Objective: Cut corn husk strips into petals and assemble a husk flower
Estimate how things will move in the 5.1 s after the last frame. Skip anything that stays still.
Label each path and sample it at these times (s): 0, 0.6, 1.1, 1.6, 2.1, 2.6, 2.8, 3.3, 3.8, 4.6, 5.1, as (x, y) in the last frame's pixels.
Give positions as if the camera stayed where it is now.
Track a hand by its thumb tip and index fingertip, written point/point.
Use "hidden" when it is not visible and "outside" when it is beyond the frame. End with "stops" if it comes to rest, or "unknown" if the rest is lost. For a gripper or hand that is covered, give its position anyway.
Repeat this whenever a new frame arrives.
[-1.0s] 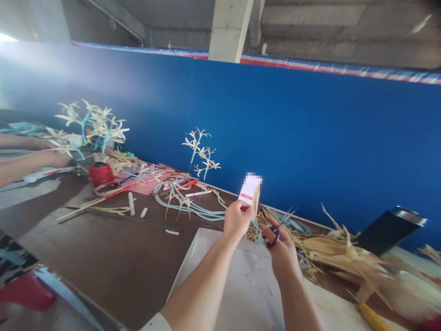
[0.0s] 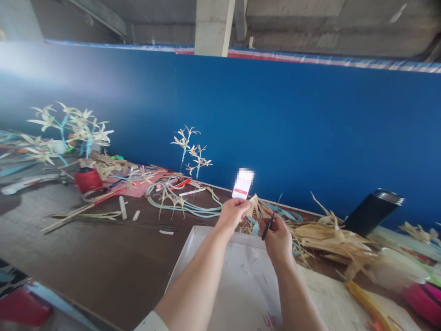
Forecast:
black-handled scissors: (271, 221) (270, 220) (258, 231) (258, 229) (254, 230) (257, 227) stops
corn husk strip: (253, 205) (253, 195) (249, 194) (246, 194) (242, 194) (244, 195) (247, 195) (250, 195) (246, 196) (248, 195) (250, 197)
left hand: (251, 202)/(249, 208) (247, 204)/(248, 207) (240, 201)/(242, 202) (236, 200)/(239, 202) (234, 199)/(236, 200) (235, 199)/(236, 200) (237, 200)/(239, 201) (239, 200)/(240, 202) (236, 200)/(238, 202) (238, 201)/(239, 203) (240, 203)/(241, 205)
right hand: (259, 218)/(265, 210) (258, 217)/(260, 209) (247, 231)/(246, 225) (248, 229)/(246, 225) (246, 231)/(243, 229) (247, 228)/(246, 224) (246, 227)/(245, 225) (246, 227)/(246, 226) (247, 228)/(247, 225) (253, 231)/(255, 228) (254, 230)/(256, 227)

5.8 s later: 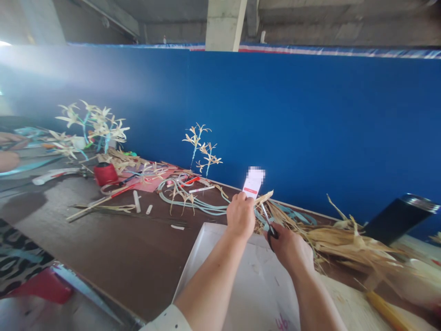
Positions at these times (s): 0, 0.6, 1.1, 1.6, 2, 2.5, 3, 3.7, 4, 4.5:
black-handled scissors: (269, 227) (268, 230) (267, 229) (267, 228) (267, 229) (268, 229) (269, 229) (268, 230) (284, 223) (285, 225)
corn husk strip: (264, 198) (263, 195) (261, 193) (262, 194) (264, 197) (265, 197) (265, 197) (263, 200) (270, 206) (276, 214)
left hand: (250, 205)/(253, 205) (254, 203)/(255, 205) (256, 205)/(256, 207) (253, 205)/(255, 206) (252, 205)/(255, 206) (252, 205)/(253, 206) (252, 205)/(253, 207) (252, 206)/(252, 207) (258, 211)/(259, 213) (265, 218)/(264, 221)
right hand: (267, 231)/(268, 227) (258, 228)/(257, 223) (257, 226)/(256, 224) (257, 227)/(256, 223) (257, 227)/(256, 224) (257, 228)/(257, 225) (258, 226)/(257, 225) (259, 232)/(258, 229) (271, 223)/(272, 212) (272, 222)/(276, 216)

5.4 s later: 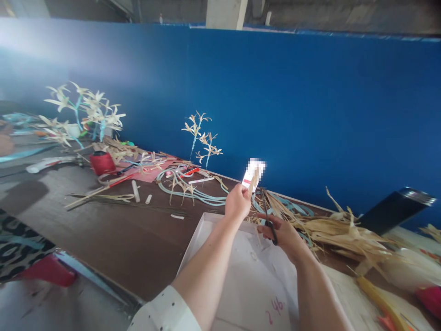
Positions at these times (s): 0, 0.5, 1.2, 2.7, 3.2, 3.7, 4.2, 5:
black-handled scissors: (269, 222) (287, 212) (285, 213) (287, 215) (287, 216) (271, 214) (256, 218) (260, 216)
corn husk strip: (254, 180) (261, 188) (275, 202) (277, 205) (277, 204) (255, 179) (243, 172) (249, 177)
left hand: (246, 192)/(247, 193) (256, 196)/(256, 199) (268, 215)/(266, 214) (272, 216)/(270, 216) (277, 215)/(270, 216) (253, 191)/(252, 194) (249, 187)/(247, 189) (254, 191)/(253, 193)
right hand: (260, 229)/(259, 214) (272, 212)/(276, 201) (274, 211)/(277, 203) (274, 212)/(277, 205) (275, 211)/(277, 206) (265, 212)/(258, 213) (250, 217)/(243, 216) (253, 214)/(248, 213)

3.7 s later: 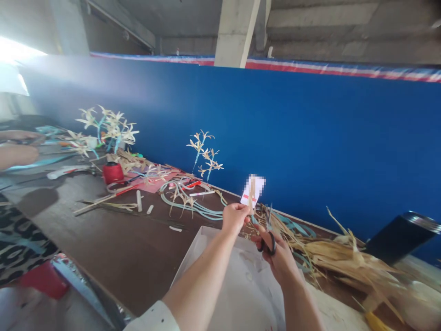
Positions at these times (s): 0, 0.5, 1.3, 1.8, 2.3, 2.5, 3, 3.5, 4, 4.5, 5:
black-handled scissors: (267, 232) (251, 235) (256, 232) (256, 233) (256, 234) (256, 235) (259, 235) stops
corn husk strip: (252, 195) (241, 187) (246, 192) (246, 192) (248, 194) (249, 193) (255, 196) (255, 198) (255, 198) (254, 197) (258, 201)
left hand: (250, 207)/(249, 209) (246, 203)/(245, 204) (250, 207)/(250, 209) (249, 207)/(249, 208) (248, 207)/(249, 209) (248, 208)/(248, 210) (251, 213)/(251, 214) (251, 212)/(251, 214) (252, 213)/(252, 215) (252, 214)/(252, 215) (255, 216)/(254, 218)
right hand: (261, 229)/(255, 229) (245, 233)/(239, 232) (248, 230)/(244, 229) (247, 233)/(244, 229) (247, 234)/(245, 231) (247, 234)/(244, 232) (250, 232)/(247, 230) (250, 232)/(246, 231) (250, 233)/(247, 229) (250, 233)/(248, 230) (253, 231)/(249, 228)

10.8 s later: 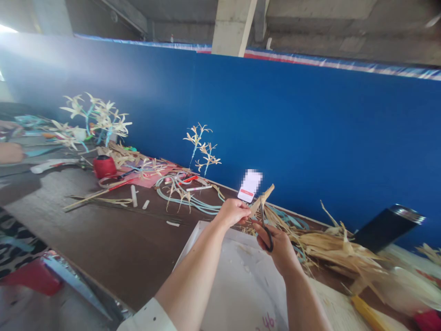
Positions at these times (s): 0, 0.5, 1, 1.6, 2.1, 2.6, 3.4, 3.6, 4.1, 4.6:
black-handled scissors: (265, 226) (264, 226) (255, 229) (255, 228) (255, 227) (255, 227) (254, 227) (255, 227) stops
corn husk strip: (263, 198) (262, 198) (257, 189) stops
left hand: (252, 211)/(251, 212) (253, 212)/(252, 213) (248, 204)/(248, 205) (250, 205)/(250, 206) (251, 204)/(250, 205) (251, 204)/(251, 206) (249, 201)/(248, 202) (250, 203)/(251, 205) stops
right hand: (255, 226)/(251, 224) (256, 226)/(255, 239) (249, 228)/(243, 224) stops

